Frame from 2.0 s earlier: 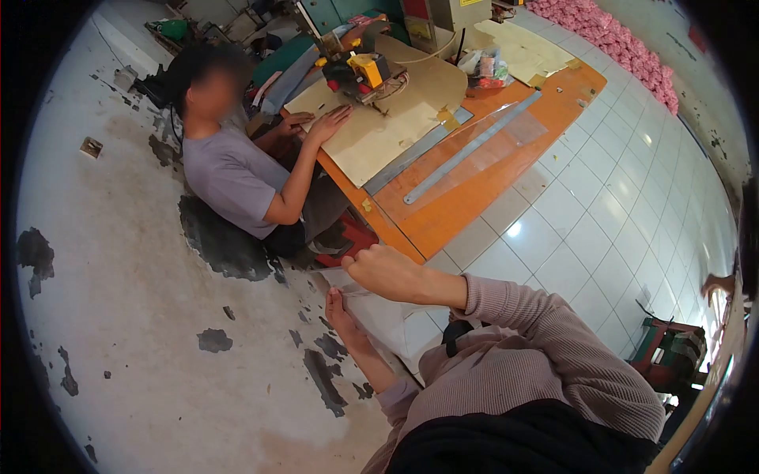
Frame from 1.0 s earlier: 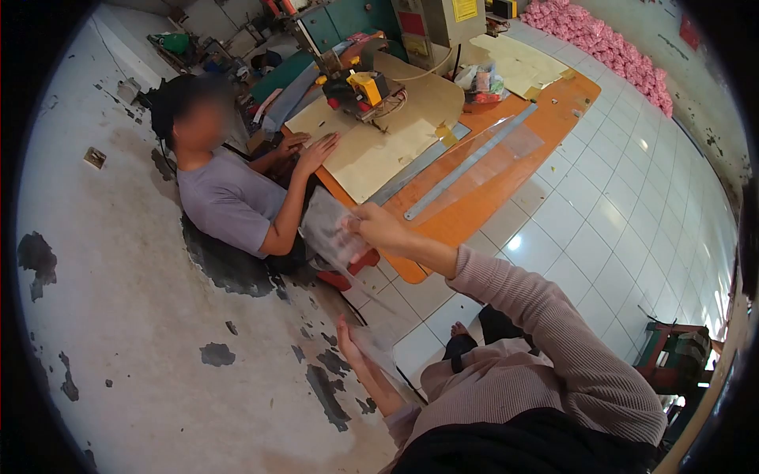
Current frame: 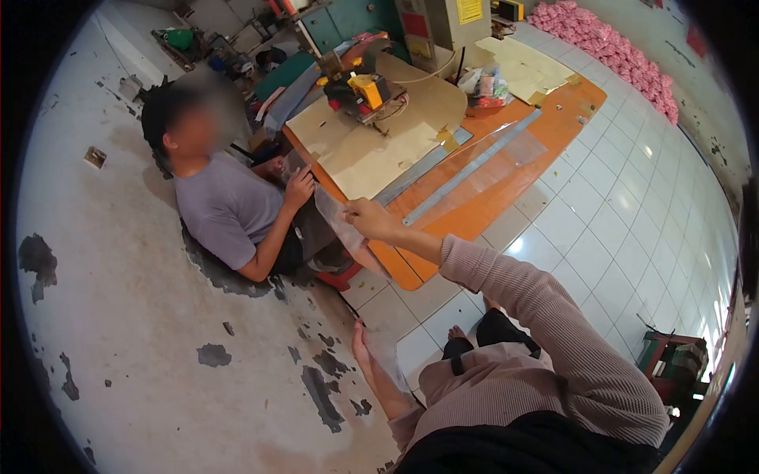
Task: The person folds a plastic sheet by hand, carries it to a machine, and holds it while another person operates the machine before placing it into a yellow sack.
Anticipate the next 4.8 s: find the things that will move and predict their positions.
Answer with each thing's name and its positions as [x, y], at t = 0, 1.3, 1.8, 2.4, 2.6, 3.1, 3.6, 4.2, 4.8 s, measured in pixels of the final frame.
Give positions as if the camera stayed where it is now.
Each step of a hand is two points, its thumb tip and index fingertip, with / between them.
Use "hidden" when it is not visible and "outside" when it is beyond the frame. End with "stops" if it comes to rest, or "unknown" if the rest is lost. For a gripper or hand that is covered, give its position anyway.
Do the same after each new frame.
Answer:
folded clear plastic sheet: [345, 229] [343, 245] [342, 248] [344, 253] [320, 241] [276, 179] [276, 179] [276, 179] hidden
bunch of clear plastic offcuts: [384, 354] [386, 367] [393, 366] [411, 356] [439, 332] [487, 222] [499, 207] [498, 217] [608, 280]
long clear plastic sheet: [480, 175] [480, 175] [480, 175] [480, 175] [480, 175] [469, 170] [472, 171] [484, 170] [600, 263]
left hand: [357, 323]/[360, 315] [364, 334]/[374, 329] [375, 335]/[382, 329] [389, 325]/[395, 321] [420, 296]/[425, 297] [480, 172]/[466, 154] [506, 181]/[488, 165] [506, 185]/[490, 180] [630, 265]/[631, 262]
right hand: [344, 216]/[344, 218] [344, 235]/[343, 236] [351, 240]/[348, 242] [361, 244]/[363, 242] [380, 235]/[373, 245] [512, 140]/[516, 129] [525, 143]/[532, 130] [520, 152]/[520, 153] [646, 288]/[648, 282]

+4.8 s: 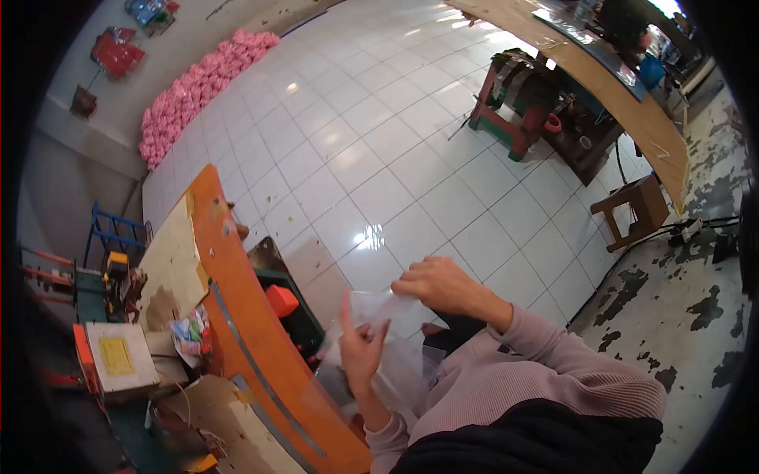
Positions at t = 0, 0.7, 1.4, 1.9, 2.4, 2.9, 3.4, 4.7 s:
bunch of clear plastic offcuts: [387, 372] [473, 130] [451, 27] [494, 3] [524, 26] [522, 23] [534, 19] [511, 26]
long clear plastic sheet: [370, 332] [501, 75] [507, 20] [547, 10] [553, 42] [545, 44] [544, 42] [623, 23]
left hand: [376, 320]/[372, 310] [470, 49]/[481, 58] outside outside [544, 19]/[543, 14] [543, 16]/[540, 14] [555, 22]/[566, 20] [534, 14]/[531, 15]
right hand: [412, 289]/[405, 287] [533, 88]/[528, 88] [532, 13]/[535, 21] [566, 7]/[568, 14] [563, 44]/[567, 52] [552, 43]/[562, 50] [554, 40]/[558, 47] [637, 7]/[643, 16]

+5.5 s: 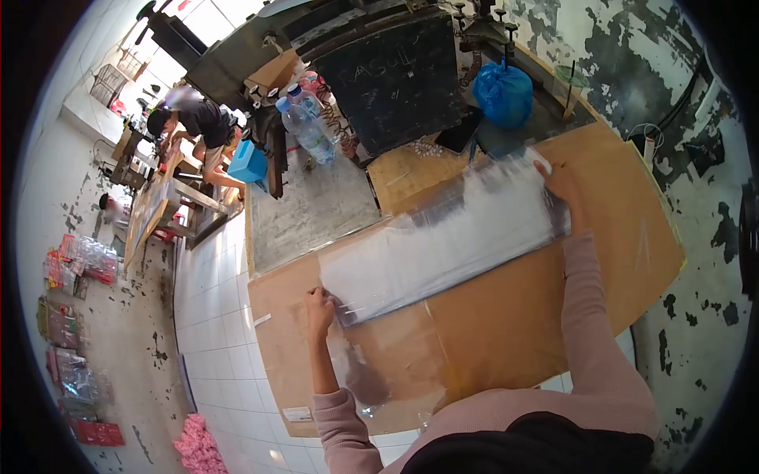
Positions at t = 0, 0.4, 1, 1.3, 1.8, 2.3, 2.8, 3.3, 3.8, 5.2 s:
bunch of clear plastic offcuts: [361, 374] [361, 374] [361, 374] [361, 374] [361, 374] [361, 374] [358, 384] [416, 409] [408, 368] [405, 395]
stack of long plastic sheets: [446, 249] [449, 243] [434, 225] [431, 226] [436, 246] [412, 254] stops
small clear plastic scrap: hidden hidden hidden hidden hidden hidden hidden outside [476, 464] [405, 438]
small clear plastic scrap: hidden hidden hidden hidden hidden hidden [391, 392] [391, 392] [398, 368] hidden
left hand: [328, 293]/[322, 288] [336, 278]/[337, 277] [321, 300]/[307, 285] [331, 297]/[319, 287] [339, 270]/[332, 268] [372, 414]/[319, 410] [365, 443]/[331, 439] outside [472, 463]/[481, 465] [402, 440]/[398, 440]
right hand: [541, 168]/[556, 163] [545, 181]/[544, 162] [570, 208]/[571, 181] [555, 215]/[561, 187] [540, 195]/[544, 175] [390, 357]/[365, 330] [355, 407]/[352, 395] [410, 411]/[408, 406] [406, 374]/[397, 366] [399, 397]/[397, 396]

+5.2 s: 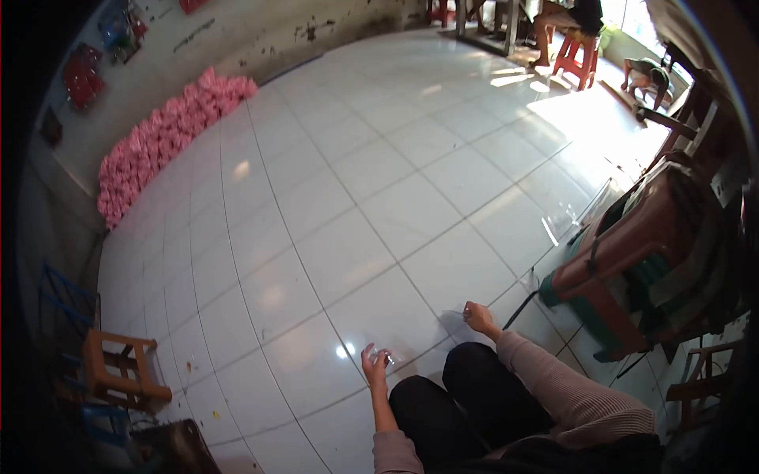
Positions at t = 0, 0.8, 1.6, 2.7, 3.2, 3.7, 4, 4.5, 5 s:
bunch of clear plastic offcuts: [460, 324] [519, 240] [546, 243] [349, 167] [337, 16] outside outside outside outside
small clear plastic scrap: [384, 358] [463, 302] [436, 238] hidden hidden hidden hidden hidden hidden
left hand: [382, 352]/[374, 345] [466, 299]/[462, 299] [435, 237]/[432, 224] [362, 140]/[373, 141] [331, 4]/[348, 10] outside outside outside outside
right hand: [464, 314]/[464, 310] [531, 230]/[531, 226] [557, 228]/[572, 214] [373, 120]/[368, 132] outside outside outside outside outside

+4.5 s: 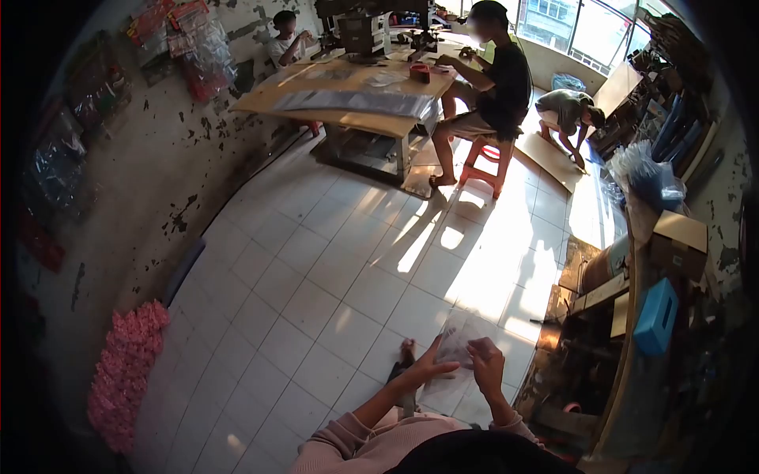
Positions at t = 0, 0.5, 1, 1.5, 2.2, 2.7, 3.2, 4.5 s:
bunch of clear plastic offcuts: [460, 344] [536, 221] [557, 149] [575, 116] [558, 79] [537, 56] [514, 44] [504, 18]
left hand: [458, 362]/[455, 335] [528, 233]/[525, 220] [560, 164]/[545, 151] [570, 109]/[572, 113] [560, 82]/[552, 83] [538, 58]/[534, 59] [515, 47]/[511, 50] [487, 22]/[486, 23]
right hand: [472, 346]/[473, 342] [540, 218]/[533, 226] [555, 144]/[555, 149] [579, 115]/[578, 115] [558, 76]/[557, 78] [537, 54]/[537, 54] [514, 40]/[514, 41] [506, 17]/[507, 18]

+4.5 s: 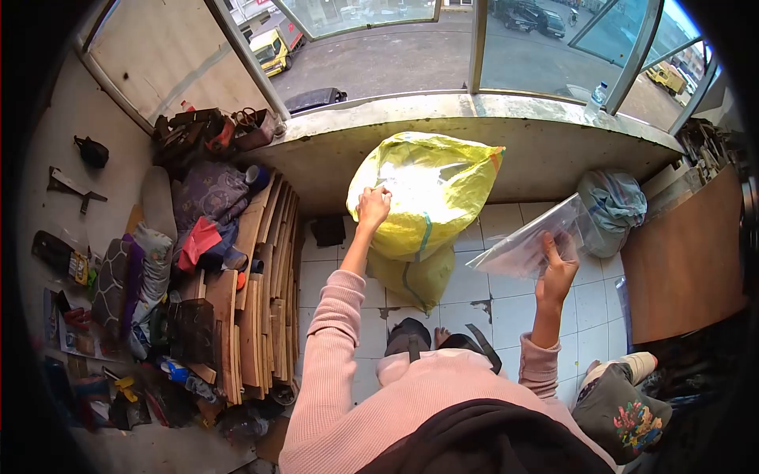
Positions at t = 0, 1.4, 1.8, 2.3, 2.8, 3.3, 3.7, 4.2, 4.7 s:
left hand: [389, 195]/[388, 195] outside outside outside outside outside outside unknown
right hand: [547, 235]/[552, 228] outside outside outside outside outside outside unknown

